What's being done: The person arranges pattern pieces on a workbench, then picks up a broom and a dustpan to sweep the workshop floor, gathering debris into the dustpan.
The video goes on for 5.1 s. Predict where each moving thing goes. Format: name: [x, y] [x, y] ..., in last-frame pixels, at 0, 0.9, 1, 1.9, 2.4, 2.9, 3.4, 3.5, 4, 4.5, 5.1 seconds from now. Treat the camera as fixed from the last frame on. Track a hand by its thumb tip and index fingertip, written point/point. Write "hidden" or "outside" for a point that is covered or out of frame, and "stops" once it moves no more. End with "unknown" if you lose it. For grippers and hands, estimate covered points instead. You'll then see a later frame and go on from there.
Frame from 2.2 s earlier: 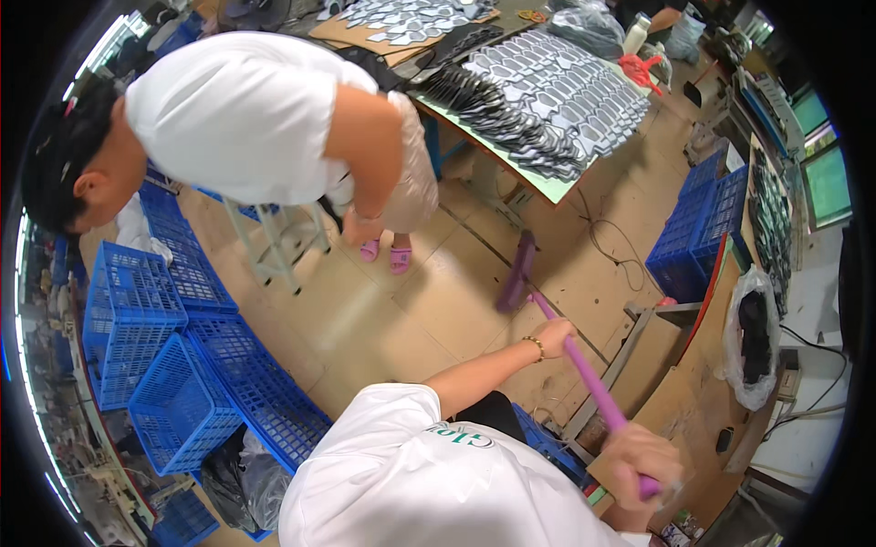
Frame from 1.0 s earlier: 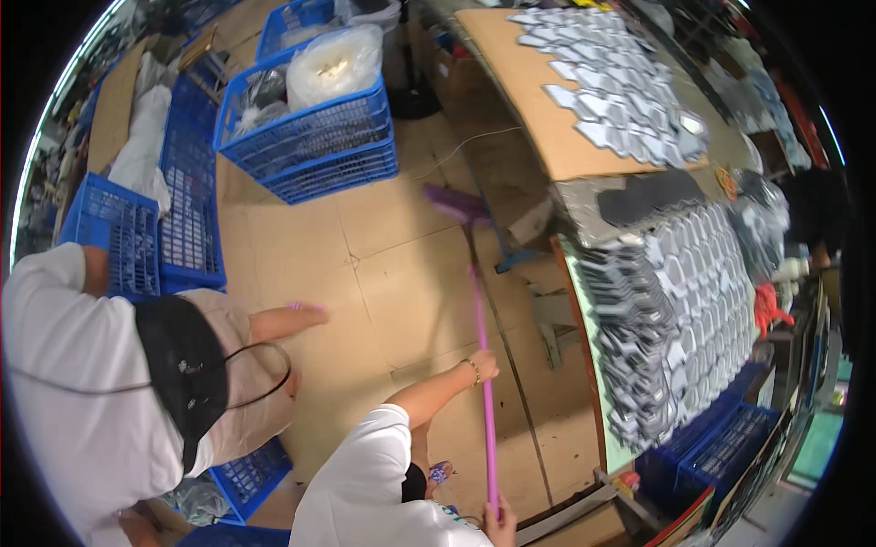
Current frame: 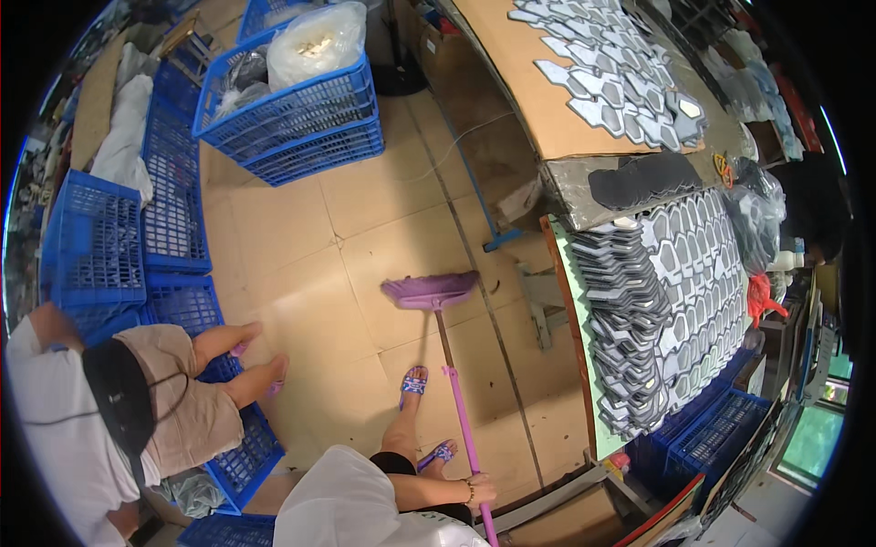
pink broom: [461, 410] [433, 342] [412, 360] [491, 473] [516, 526] [517, 546] [646, 527] outside outside [673, 505] [723, 465]
left hand: [476, 498]/[474, 497] [441, 390]/[438, 390] [426, 396]/[426, 397] [490, 481]/[489, 481] [509, 546]/[510, 544] [503, 519]/[499, 515] [628, 511]/[623, 504] outside/[608, 546] outside [637, 495]/[637, 488] [689, 465]/[688, 458]
right hand: [470, 501]/[475, 488] [453, 495]/[463, 478] [459, 505]/[465, 490] outside outside outside outside unknown

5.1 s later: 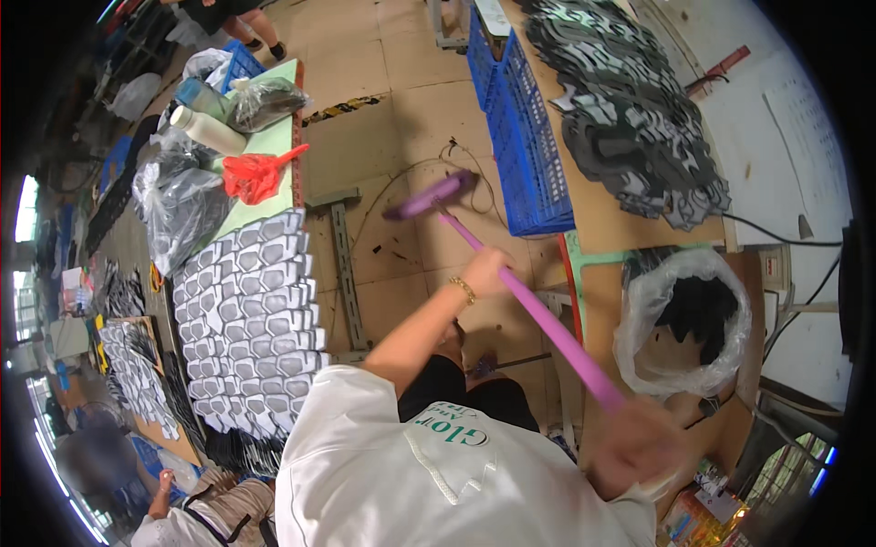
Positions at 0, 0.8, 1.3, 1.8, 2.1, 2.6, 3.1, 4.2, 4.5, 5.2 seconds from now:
pink broom: [498, 268] [394, 249] [384, 166] [394, 127] [355, 176] [365, 153] [371, 103] [390, 59] [367, 79] [369, 86]
left hand: [518, 277]/[503, 279] [456, 246]/[445, 262] [407, 197]/[405, 205] [442, 173]/[438, 188] [368, 210]/[367, 218] [419, 186]/[407, 203] [417, 127]/[414, 137] [433, 82]/[430, 95] [399, 96]/[394, 101] [431, 98]/[429, 109]
right hand: [640, 452]/[633, 454] [522, 198]/[537, 247] [413, 28]/[431, 47] outside [426, 110]/[437, 129] outside/[573, 19] outside outside [467, 15]/[472, 31] [359, 6]/outside

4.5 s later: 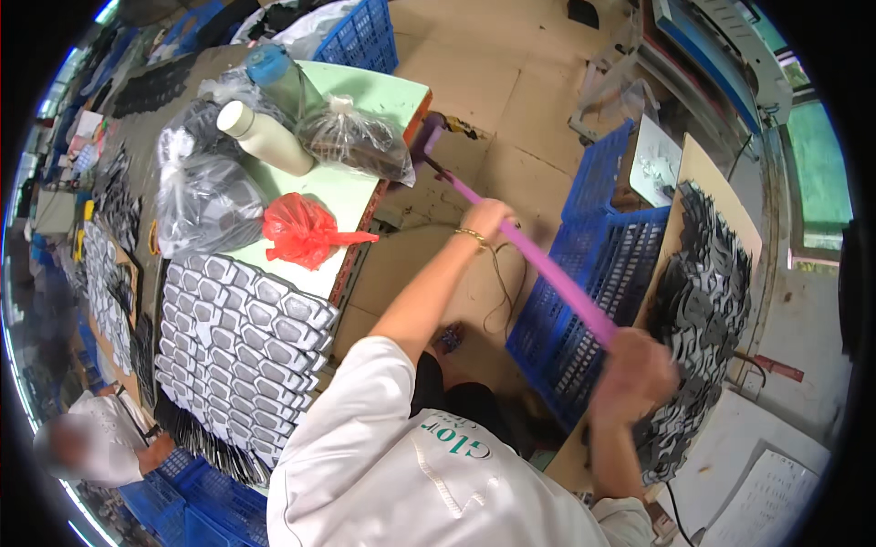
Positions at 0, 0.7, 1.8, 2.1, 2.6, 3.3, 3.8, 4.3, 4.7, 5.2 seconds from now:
pink broom: [495, 220] [491, 276] [574, 185] [601, 202] [599, 258] [664, 205] [645, 115] [672, 117] [586, 27] [516, 23]
left hand: [509, 224]/[500, 225] [535, 282]/[524, 290] [593, 215]/[578, 208] [609, 226]/[589, 217] [617, 285]/[608, 284] [648, 217]/[632, 214] [609, 138]/[600, 140] [649, 149]/[638, 152] [578, 70]/[571, 75] [510, 69]/[498, 73]
right hand: [640, 339]/[623, 360] [542, 506]/[576, 503] unknown

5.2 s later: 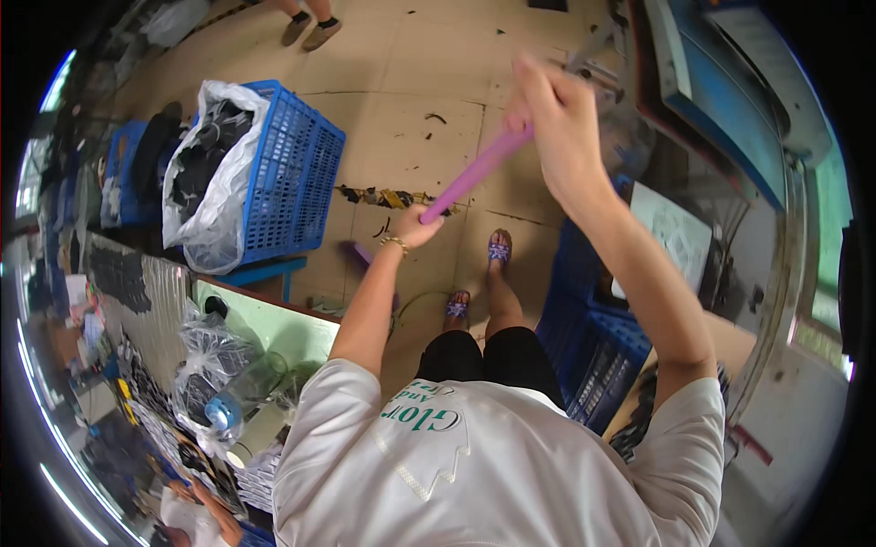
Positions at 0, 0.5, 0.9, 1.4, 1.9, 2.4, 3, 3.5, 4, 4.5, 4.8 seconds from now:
pink broom: [424, 219] [463, 36] [520, 62] [443, 109] [367, 39] outside [156, 57] [154, 107] [158, 108] [154, 72] [175, 37]
left hand: [445, 219]/[432, 227] [484, 61]/[481, 66] [537, 85]/[535, 92] [476, 129]/[470, 129] [404, 67]/[401, 73] outside [159, 47]/[163, 55] [156, 99]/[160, 102] [151, 114]/[159, 108] [153, 72]/[159, 67] [169, 46]/[173, 44]
right hand: [531, 57]/[528, 100] outside outside outside outside unknown

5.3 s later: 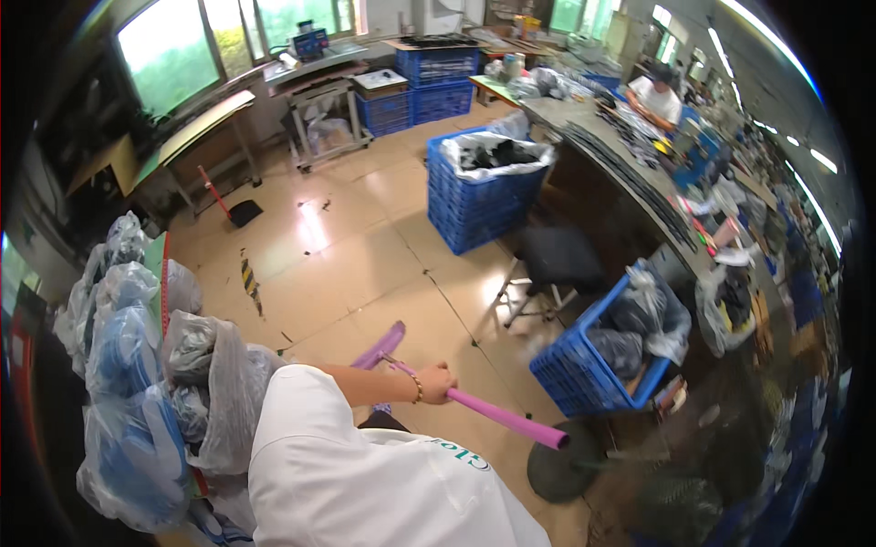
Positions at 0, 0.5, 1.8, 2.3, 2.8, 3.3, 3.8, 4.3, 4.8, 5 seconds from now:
pink broom: [441, 388] [425, 318] [242, 225] [284, 150] [281, 160] [290, 139] [306, 163] [314, 124] [335, 130] [331, 130]
left hand: [451, 397]/[444, 394] [433, 327]/[431, 323] [273, 244]/[271, 246] [304, 171]/[305, 170] [289, 196]/[291, 197] [289, 165]/[290, 165] [307, 198]/[309, 199] [309, 155]/[312, 155] [332, 162]/[333, 162] [323, 170]/[325, 172]
right hand: [673, 451]/[674, 448] [531, 357]/[526, 362] [265, 173]/[265, 172] [294, 113]/[295, 118] [264, 114]/[264, 114] [237, 103]/[236, 111] [278, 130]/[278, 133] [274, 68]/[273, 77] [316, 98]/[314, 100] [305, 81]/[302, 83]

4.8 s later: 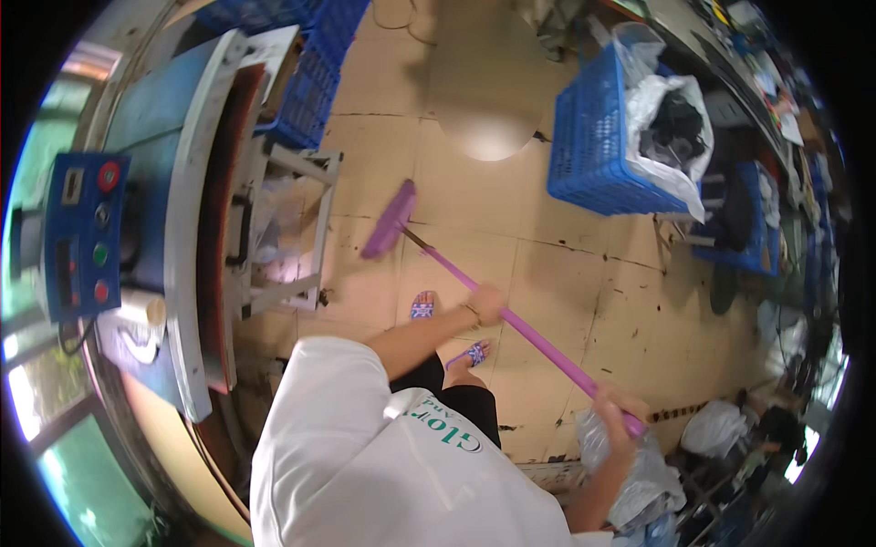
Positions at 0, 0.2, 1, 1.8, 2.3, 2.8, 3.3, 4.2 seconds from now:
pink broom: [493, 304] [585, 353] [678, 355] [739, 352] [702, 354] [706, 327] [726, 241] [714, 258]
black padded stool: [725, 219] [725, 219] [725, 219] [725, 219] [725, 219] [726, 209] [659, 207] [675, 197]
left hand: [500, 319]/[495, 314] [579, 369]/[576, 364] [645, 362]/[641, 361] [703, 374]/[700, 370] [726, 278]/[735, 260] [711, 196]/[695, 192] [665, 208]/[646, 202] [703, 276]/[703, 274]
right hand: [607, 406]/[607, 412] [641, 464]/[642, 470] [734, 432]/[723, 443] [788, 408]/[789, 412] [708, 445]/[702, 452] [724, 408]/[721, 418] [744, 318]/[742, 321] [741, 319]/[743, 310]

